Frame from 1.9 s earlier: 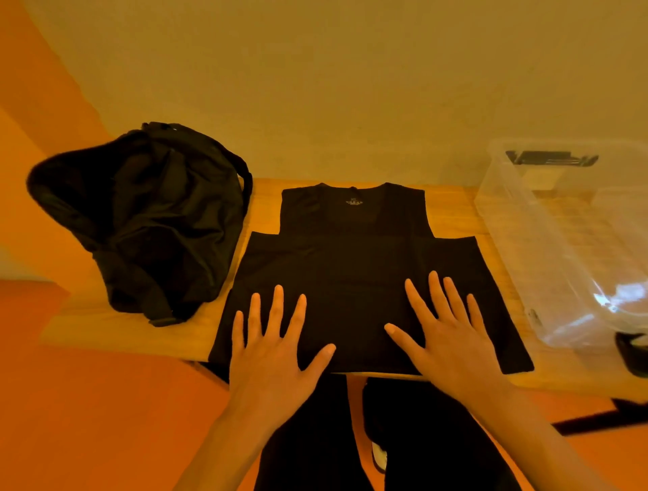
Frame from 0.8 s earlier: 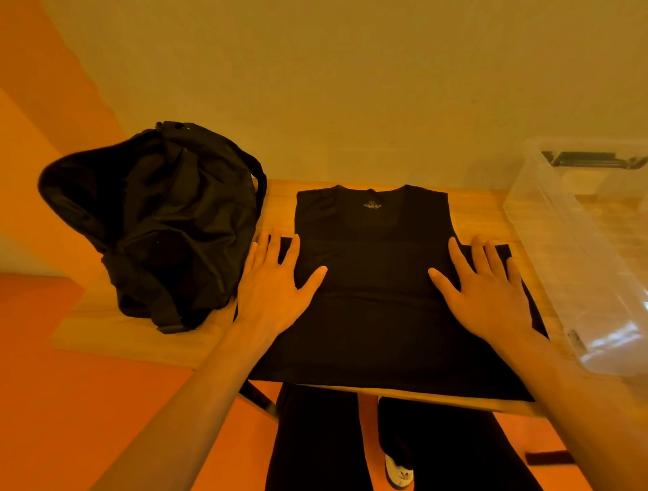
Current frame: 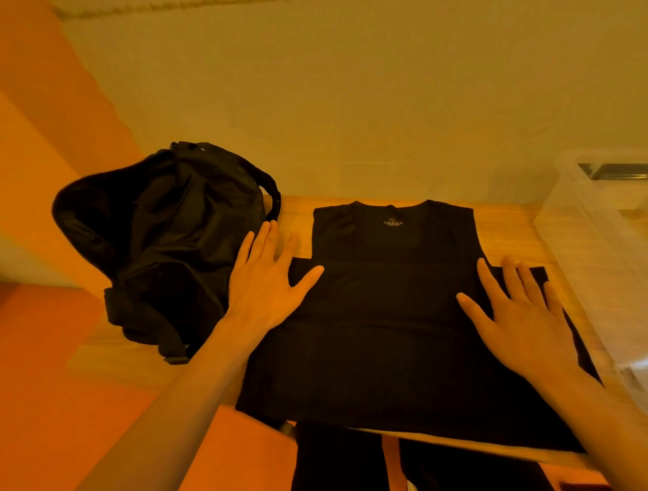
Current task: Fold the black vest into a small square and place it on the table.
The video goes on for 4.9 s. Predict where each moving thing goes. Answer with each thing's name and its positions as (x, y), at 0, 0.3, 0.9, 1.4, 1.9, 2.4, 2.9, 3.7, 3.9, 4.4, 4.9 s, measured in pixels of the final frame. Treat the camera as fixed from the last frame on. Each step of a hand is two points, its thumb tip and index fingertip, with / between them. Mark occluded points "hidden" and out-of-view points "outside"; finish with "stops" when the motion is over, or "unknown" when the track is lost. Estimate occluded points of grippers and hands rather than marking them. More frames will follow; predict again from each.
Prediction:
black vest: (397, 322) (397, 322) (397, 322) (397, 322) (397, 322) (397, 322) (397, 322) (384, 317) (385, 318) (394, 304) (398, 340)
black duffel bag: (174, 246) (166, 244) (154, 242) (162, 226) stops
left hand: (321, 263)/(294, 229) (310, 262)/(283, 230) (303, 242)/(277, 212) (359, 309)/(330, 262) (345, 304)/(314, 259) (369, 326)/(335, 275) (328, 215)/(324, 201) (327, 201)/(325, 203) (327, 201)/(323, 201) (323, 193)/(317, 192) (319, 302)/(323, 294)
right hand: (464, 293)/(487, 256) (464, 294)/(487, 256) (464, 293)/(485, 256) (456, 297)/(481, 261) (434, 294)/(468, 257) (445, 310)/(468, 270) (428, 216)/(436, 199) (431, 200)/(431, 199) (436, 190)/(434, 190) (463, 175)/(461, 175) (473, 289)/(469, 285)

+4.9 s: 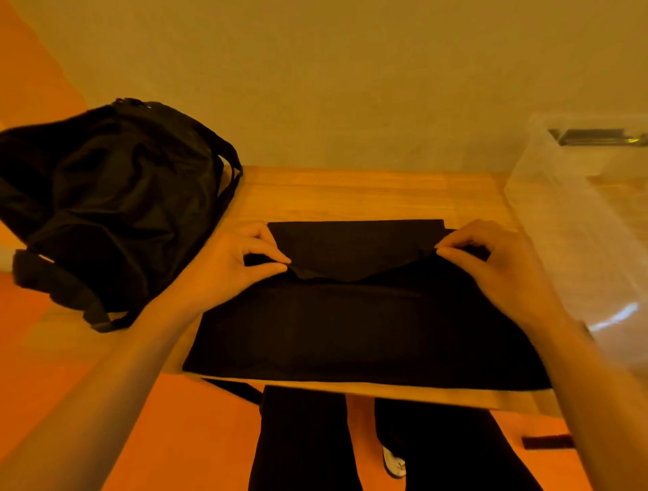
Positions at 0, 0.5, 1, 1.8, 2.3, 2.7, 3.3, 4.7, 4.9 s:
left hand: (287, 268)/(292, 261) (282, 285)/(288, 278) (273, 293)/(281, 285) (329, 259)/(314, 217) (317, 255)/(288, 213) (290, 277)/(257, 237) (265, 352)/(228, 302) (405, 319)/(395, 261) (291, 372)/(275, 307)
right hand: (440, 252)/(436, 248) (439, 294)/(429, 286) (443, 297)/(431, 289) (385, 247)/(393, 214) (409, 239)/(429, 206) (347, 238)/(362, 200) (232, 252)/(233, 222) (464, 373)/(482, 318) (462, 381)/(476, 325)

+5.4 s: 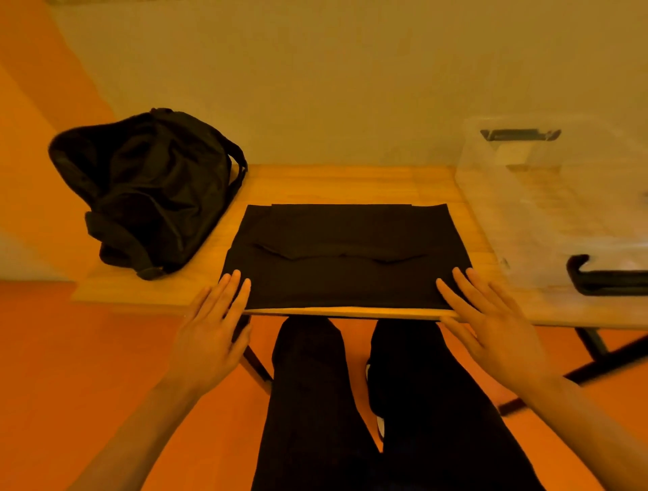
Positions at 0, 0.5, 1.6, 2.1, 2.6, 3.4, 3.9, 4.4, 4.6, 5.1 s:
left hand: (251, 321)/(246, 282) (203, 328)/(227, 297) (226, 236)/(230, 223) (240, 208)/(239, 203) (246, 215)/(245, 212) (329, 239)/(316, 214) (302, 239)/(284, 210) (286, 239)/(270, 208) (292, 229)/(275, 204) (310, 237)/(287, 209)
right hand: (446, 317)/(442, 282) (470, 325)/(463, 302) (465, 229)/(466, 225) (445, 211)/(448, 217) (444, 209)/(456, 219) (343, 235)/(351, 212) (346, 235)/(357, 209) (408, 231)/(420, 208) (398, 222)/(416, 198) (395, 232)/(405, 207)

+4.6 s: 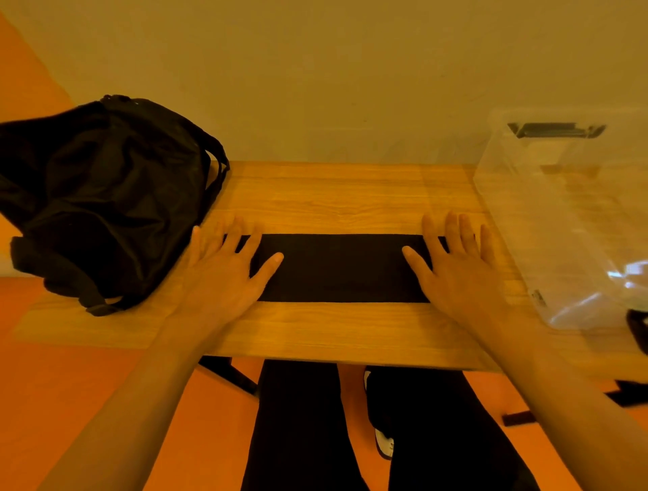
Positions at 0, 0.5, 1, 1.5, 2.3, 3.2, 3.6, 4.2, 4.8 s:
black vest: (343, 268) (343, 268) (343, 268) (346, 270) (355, 274) (362, 265) stops
left hand: (278, 253)/(259, 218) (301, 260)/(275, 222) (283, 255)/(260, 217) (304, 247)/(269, 222) (332, 209)/(317, 179) (384, 224)/(384, 186) (386, 236)/(387, 191) (377, 368)/(384, 299) (315, 366)/(343, 334)
right hand: (409, 246)/(429, 212) (404, 255)/(415, 221) (424, 257)/(435, 224) (376, 295)/(357, 248) (354, 303)/(370, 247) (334, 292)/(351, 249) (343, 325)/(359, 269) (395, 365)/(398, 297) (413, 365)/(400, 339)

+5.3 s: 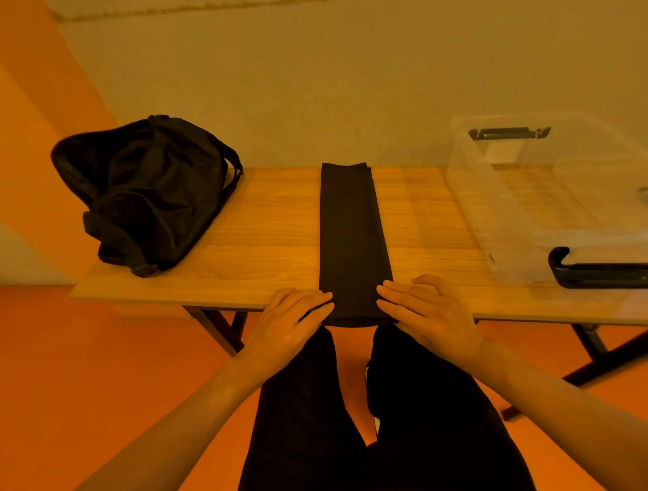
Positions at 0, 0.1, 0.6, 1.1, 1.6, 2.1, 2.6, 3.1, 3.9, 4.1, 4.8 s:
black vest: (352, 243) (353, 243) (351, 238) (350, 221) (351, 220) (350, 217) (349, 212) (347, 212) (347, 214) stops
left hand: (316, 318)/(330, 301) (318, 317)/(330, 300) (324, 298)/(331, 286) (320, 220)/(327, 225) (321, 209)/(322, 221) (326, 206)/(324, 215) (319, 210)/(315, 220) (330, 252)/(319, 242) (325, 253)/(318, 248) (324, 249)/(320, 246) (329, 212)/(316, 208)
right hand: (389, 318)/(379, 297) (387, 319)/(379, 300) (397, 287)/(381, 269) (378, 214)/(378, 236) (371, 204)/(373, 220) (371, 205)/(374, 219) (381, 197)/(384, 211) (326, 227)/(324, 207) (320, 231)/(322, 209) (324, 230)/(327, 209) (379, 243)/(388, 257)

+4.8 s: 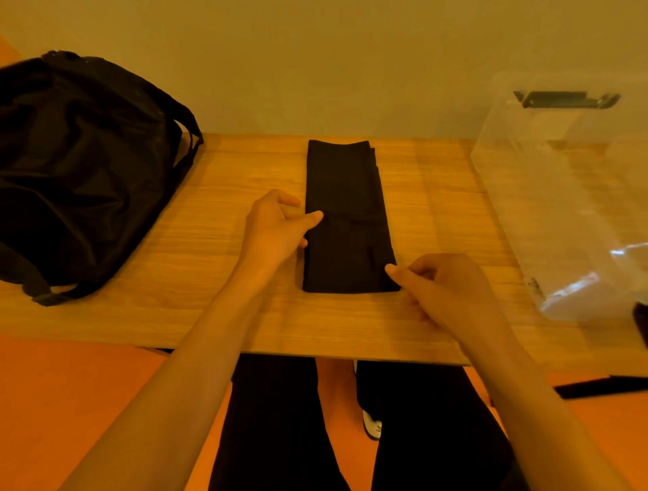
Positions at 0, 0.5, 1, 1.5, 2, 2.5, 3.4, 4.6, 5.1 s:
left hand: (319, 207)/(301, 199) (323, 209)/(311, 205) (319, 211)/(310, 210) (345, 252)/(333, 209) (350, 260)/(329, 207) (354, 268)/(335, 215) (323, 136)/(318, 131) (331, 142)/(317, 150) (331, 139)/(324, 138)
right hand: (387, 261)/(398, 280) (392, 268)/(394, 283) (387, 271)/(392, 285) (368, 233)/(368, 203) (374, 230)/(375, 202) (359, 254)/(359, 213) (360, 137)/(367, 135) (372, 139)/(374, 157) (368, 136)/(375, 145)

